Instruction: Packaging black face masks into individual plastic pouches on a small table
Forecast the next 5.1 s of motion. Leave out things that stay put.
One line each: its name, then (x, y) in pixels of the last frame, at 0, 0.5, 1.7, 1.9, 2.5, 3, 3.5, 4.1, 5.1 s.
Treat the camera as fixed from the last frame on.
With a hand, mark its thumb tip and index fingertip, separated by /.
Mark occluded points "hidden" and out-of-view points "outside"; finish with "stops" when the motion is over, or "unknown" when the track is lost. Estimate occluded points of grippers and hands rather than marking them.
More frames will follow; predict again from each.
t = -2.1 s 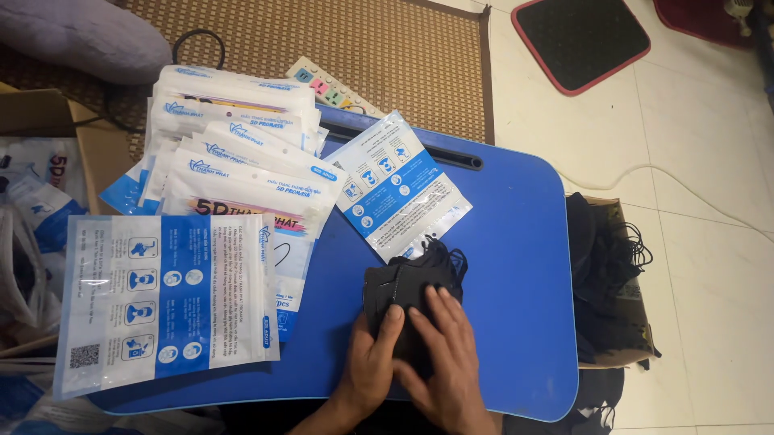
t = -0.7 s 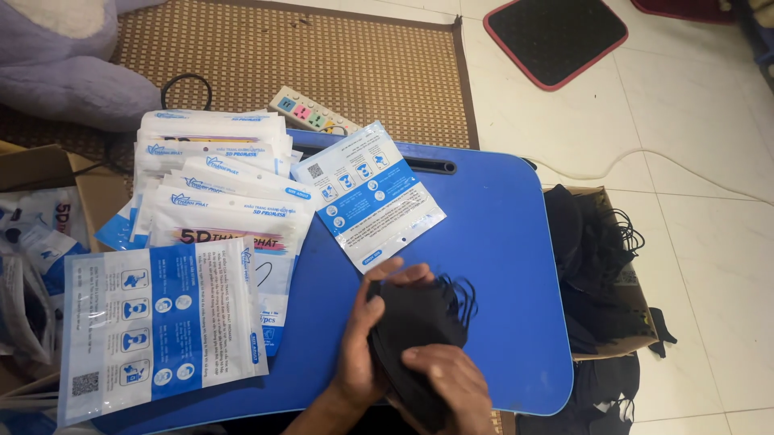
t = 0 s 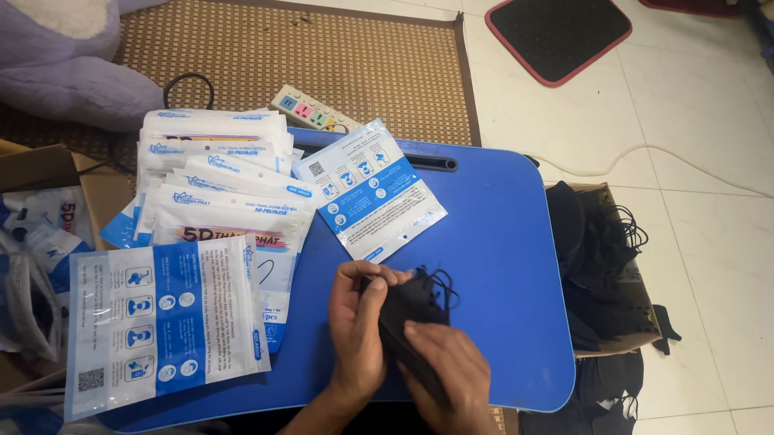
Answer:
stack of black face masks: (411, 320) (471, 315) (458, 321) (458, 325) (463, 323) (464, 322) (465, 315) (468, 315) (444, 310)
blue and white plastic pouch: (370, 193) (370, 193) (370, 193) (370, 193) (370, 193) (367, 194) (390, 223) (381, 221) (375, 251)
left hand: (380, 281)/(379, 275) (390, 298)/(440, 282) (431, 327)/(420, 279) (378, 305)/(368, 264) (382, 289)/(380, 270) (370, 244)/(379, 242) (369, 279)/(383, 272) (378, 265)/(386, 266) (402, 302)/(409, 297)
right hand: (401, 360)/(406, 335) (491, 314)/(482, 299) (469, 338)/(468, 312) (466, 339)/(466, 312) (473, 336)/(473, 311) (475, 334)/(472, 309) (475, 328)/(472, 304) (481, 329)/(478, 302) (451, 308)/(450, 281)

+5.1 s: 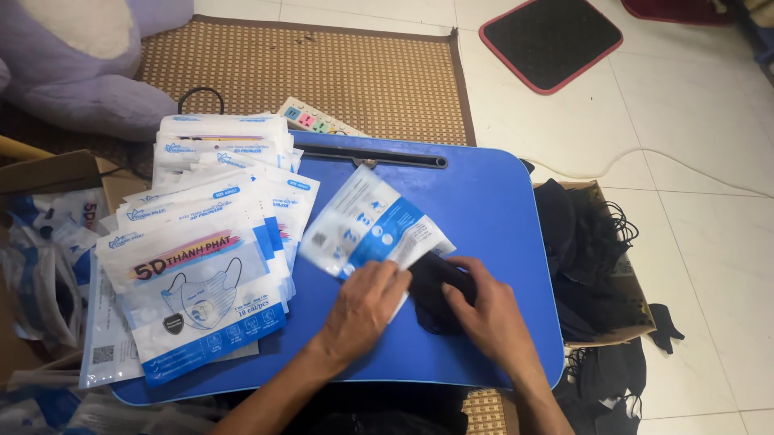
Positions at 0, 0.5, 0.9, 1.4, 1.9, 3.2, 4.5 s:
blue and white plastic pouch: (375, 236) (381, 249) (392, 244) (420, 262) (413, 261) (218, 367) hidden
left hand: (400, 280)/(406, 276) (412, 289)/(431, 273) (426, 289)/(434, 286) (446, 315)/(449, 309) (419, 299)/(420, 298) (318, 331)/(303, 353) (169, 315)/(189, 276)
right hand: (446, 288)/(446, 264) (446, 292)/(443, 268) (444, 291)/(448, 268) (440, 296)/(444, 277) (430, 307)/(427, 297) (283, 379)/(289, 356) (462, 305)/(458, 291)

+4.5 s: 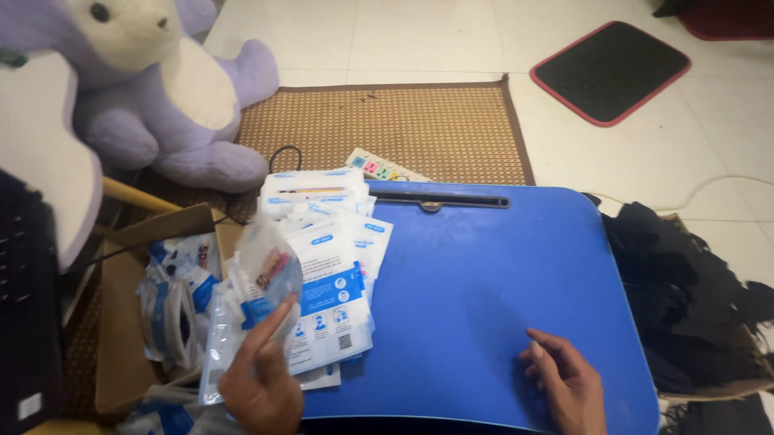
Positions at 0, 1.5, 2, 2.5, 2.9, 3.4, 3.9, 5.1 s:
blue and white plastic pouch: (266, 275) (446, 285) (449, 283) (448, 285) (449, 285) (451, 267) (444, 265) (444, 265)
bunch of black face masks: hidden hidden hidden (691, 290) outside (532, 297) (453, 302) (479, 307)
small bunch of folded black masks: hidden hidden hidden hidden hidden hidden (487, 267) (538, 289)
left hand: (280, 343)/(291, 310) (445, 354)/(442, 319) (443, 349)/(439, 318) (443, 350)/(439, 319) (446, 349)/(441, 318) (470, 329)/(461, 292) (443, 305)/(450, 305) (468, 327)/(474, 306)
right hand: (532, 348)/(526, 333) (685, 305)/(727, 280) (669, 303)/(713, 277) (703, 315)/(709, 285) outside (572, 324)/(572, 317) (535, 334)/(557, 304) (507, 335)/(507, 311)

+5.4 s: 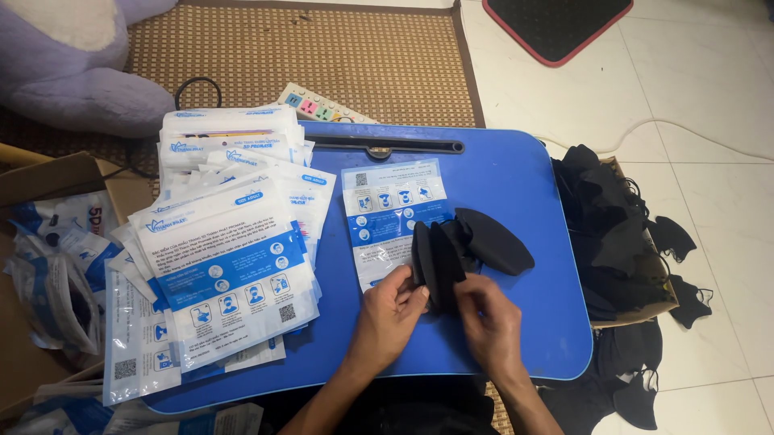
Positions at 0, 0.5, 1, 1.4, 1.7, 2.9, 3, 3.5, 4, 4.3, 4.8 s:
left hand: (426, 290)/(433, 273) (437, 300)/(436, 270) (429, 291)/(436, 272) (428, 294)/(434, 277) (428, 294)/(423, 294) (428, 295)/(422, 290) (428, 295)/(422, 290) (431, 298)/(427, 294) stops
right hand: (460, 291)/(462, 286) (451, 292)/(452, 270) (449, 296)/(451, 268) (458, 292)/(455, 265) (458, 294)/(480, 254) (458, 294)/(448, 269) (449, 298)/(450, 269) stops

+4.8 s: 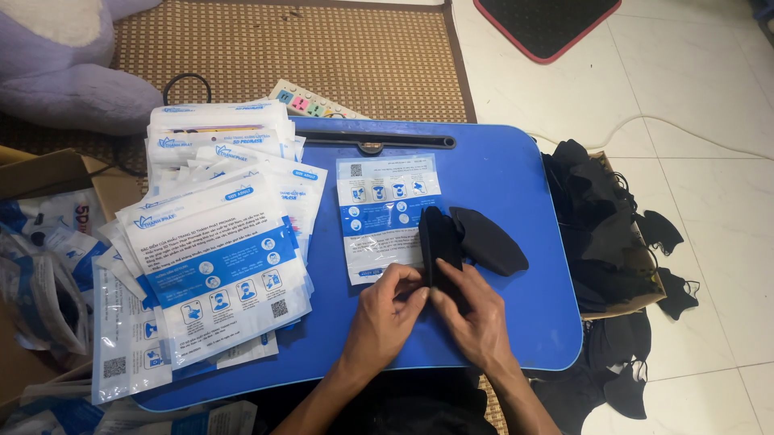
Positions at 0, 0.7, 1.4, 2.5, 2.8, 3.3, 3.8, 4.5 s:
bunch of black face masks: (440, 250) (416, 277) (417, 278) (398, 274) (400, 274) (387, 282) (392, 286) (393, 288)
small bunch of folded black masks: (491, 240) (491, 240) (508, 234) (431, 264) (434, 263) (425, 264) stops
stack of black masks with ear loops: hidden hidden hidden hidden hidden hidden (620, 231) (493, 199)
left hand: (426, 291)/(421, 284) (405, 292)/(391, 261) (396, 295)/(412, 270) (410, 296)/(413, 278) (400, 295)/(404, 274) (383, 301)/(383, 274) stops
right hand: (436, 292)/(440, 262) (443, 315)/(439, 285) (530, 246)/(531, 237) (436, 300)/(429, 303) (438, 331)/(430, 313) (583, 248)/(610, 220) (611, 239)/(620, 254) (499, 223)/(487, 202)

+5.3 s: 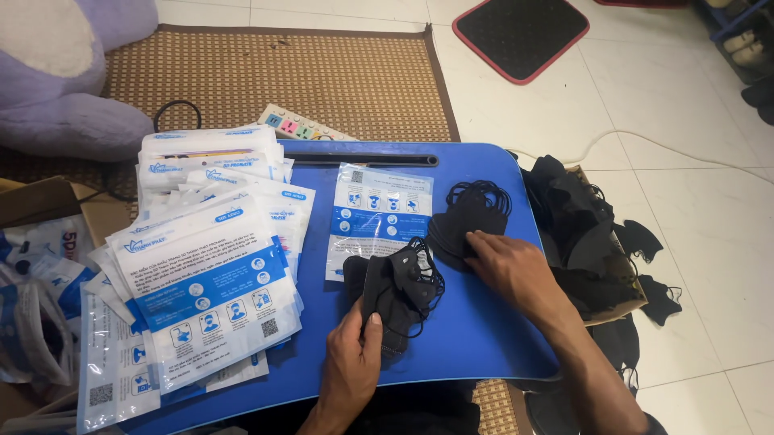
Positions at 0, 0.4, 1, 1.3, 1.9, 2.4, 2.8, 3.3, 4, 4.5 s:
right hand: (470, 262)/(469, 236) (472, 260)/(469, 236) (476, 253)/(468, 234) (481, 251)/(468, 226) (470, 259)/(471, 230) (476, 259)/(472, 230) (482, 261)/(474, 229) (490, 255)/(476, 234) (496, 247)/(494, 236) (473, 260)/(476, 233)

